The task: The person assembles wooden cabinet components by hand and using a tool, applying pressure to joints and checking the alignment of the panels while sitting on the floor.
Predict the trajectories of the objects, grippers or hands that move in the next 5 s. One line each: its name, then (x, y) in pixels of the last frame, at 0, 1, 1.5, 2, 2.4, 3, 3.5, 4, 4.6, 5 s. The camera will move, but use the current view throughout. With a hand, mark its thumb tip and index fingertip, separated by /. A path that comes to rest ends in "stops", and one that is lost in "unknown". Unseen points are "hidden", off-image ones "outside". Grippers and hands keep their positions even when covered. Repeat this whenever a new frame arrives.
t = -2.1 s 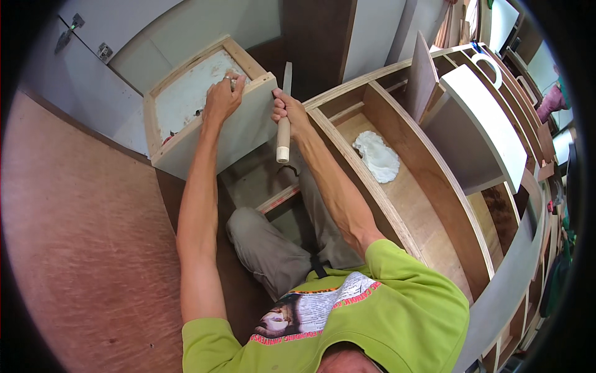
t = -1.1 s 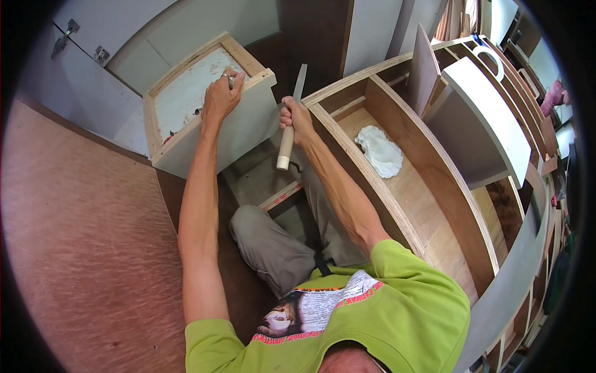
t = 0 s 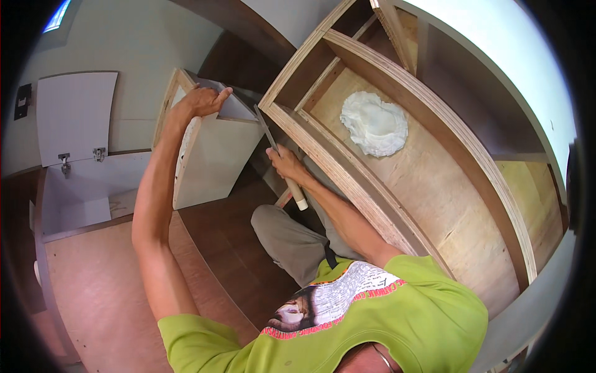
metal file with wooden handle: (278, 156) (293, 156) (289, 157) (296, 171) (290, 178) (293, 177) (292, 183) (296, 186) stops
left hand: (227, 90)/(212, 110) outside outside outside outside outside outside outside outside outside
right hand: (268, 151)/(273, 159) (275, 159)/(277, 159) (290, 195)/(291, 195) (296, 195)/(297, 195) (298, 199)/(299, 198) (299, 199)/(300, 197) (302, 190)/(303, 187) (338, 179)/(339, 176) (340, 175)/(340, 171) (332, 170)/(332, 166)

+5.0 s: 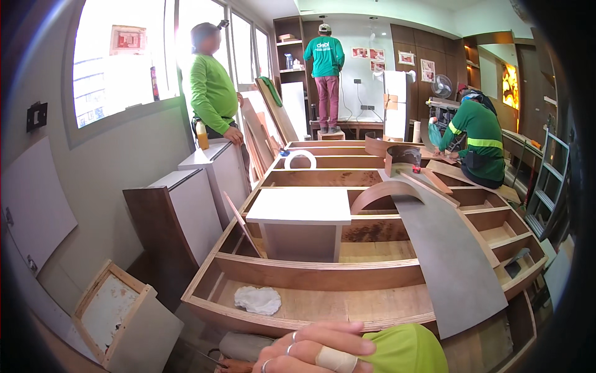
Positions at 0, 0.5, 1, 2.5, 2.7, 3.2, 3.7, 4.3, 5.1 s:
metal file with wooden handle: (223, 366) (222, 364) (223, 366) hidden hidden hidden (214, 355) (192, 340) (200, 346)
left hand: outside outside outside (287, 372)/(301, 360) outside/(301, 372) (248, 363)/(264, 356) (116, 292)/(116, 293) (116, 301)/(115, 305) (113, 303)/(113, 309)
right hand: (247, 342)/(245, 342) (244, 341)/(242, 341) (242, 342)/(240, 341) (231, 345)/(228, 343) (231, 346)/(228, 344) (223, 362)/(220, 360) (205, 346)/(201, 347) (182, 329)/(184, 330) (194, 336)/(191, 329)

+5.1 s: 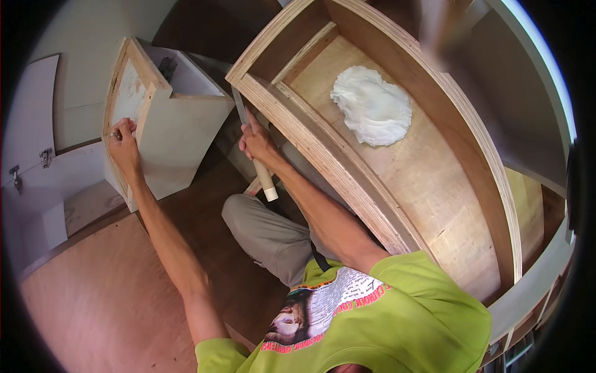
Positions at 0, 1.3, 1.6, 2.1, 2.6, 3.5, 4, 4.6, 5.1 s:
metal file with wooden handle: (250, 142) (247, 126) (252, 129) (250, 140) (250, 141) (249, 134) (244, 136) (241, 137) (243, 130)
left hand: (123, 120)/(129, 121) (123, 125)/(123, 125) (247, 154)/(248, 155) (256, 161)/(264, 166) (256, 166)/(263, 170) (252, 159)/(258, 163) (248, 160)/(255, 164) (247, 162)/(254, 167) (247, 151)/(253, 156)
right hand: (245, 126)/(247, 107) (238, 115)/(240, 99) (244, 118)/(239, 121) (243, 124)/(242, 129) (243, 127)/(245, 132) (240, 119)/(243, 122) (235, 125)/(238, 127) (236, 123)/(236, 129) (236, 115)/(236, 120)

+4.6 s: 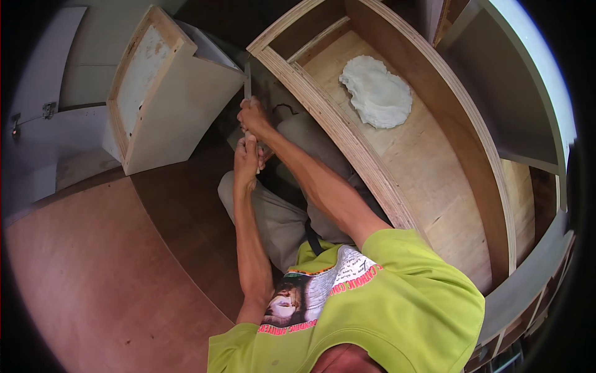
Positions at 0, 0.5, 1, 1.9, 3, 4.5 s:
metal file with wooden handle: (249, 112) (251, 107) (248, 113) (244, 119) (231, 134) (222, 147)
left hand: (252, 135)/(258, 142) (253, 125)/(258, 132) (247, 137)/(253, 143) (240, 136)/(249, 143) (225, 151)/(234, 161) (218, 162)/(227, 170)
right hand: (244, 100)/(244, 106) (245, 92)/(244, 98) (242, 102)/(243, 106) (238, 109)/(237, 114) (228, 122)/(227, 127) (221, 132)/(220, 138)

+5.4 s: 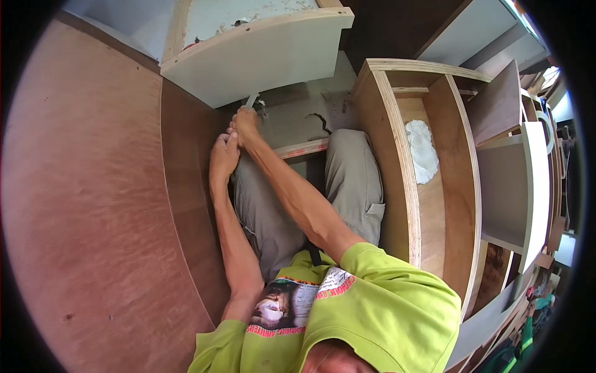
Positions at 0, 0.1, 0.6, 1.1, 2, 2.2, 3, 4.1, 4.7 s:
metal file with wooden handle: (241, 118) (240, 119) (261, 117) (256, 113) (315, 107) (295, 102) (298, 100) (275, 110) (252, 118)
left hand: (235, 131)/(237, 142) (233, 132)/(235, 143) (255, 128)/(249, 135) (251, 125)/(245, 134) (243, 36)/(241, 36) outside outside stops
right hand: (243, 107)/(241, 113) (241, 107)/(239, 114) (282, 96)/(281, 95) (304, 80)/(303, 77) (315, 96)/(314, 89) (295, 93)/(299, 84) (298, 89)/(300, 81) (275, 96)/(277, 90) (253, 105)/(253, 98)

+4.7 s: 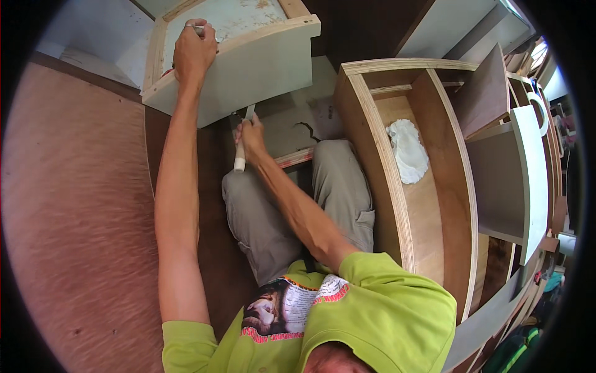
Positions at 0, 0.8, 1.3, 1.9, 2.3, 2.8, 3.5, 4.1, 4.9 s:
metal file with wooden handle: (245, 132) (307, 137) (332, 156) (528, 215) (566, 198) (481, 173) (299, 163) (567, 192) (328, 215)
left hand: (211, 23)/(206, 21) (220, 31)/(218, 30) (219, 27)/(218, 27) (210, 26)/(209, 23) (214, 27)/(214, 24) (210, 21)/(215, 13) (274, 127)/(279, 122) (272, 128)/(273, 123) (261, 119)/(265, 115)
right hand: (245, 120)/(244, 114) (289, 142)/(291, 130) (320, 150)/(318, 146) (541, 209)/(544, 190) (569, 190)/(569, 190) (489, 166)/(492, 126) (293, 169)/(291, 150) (567, 184)/(570, 184) (320, 227)/(322, 195)

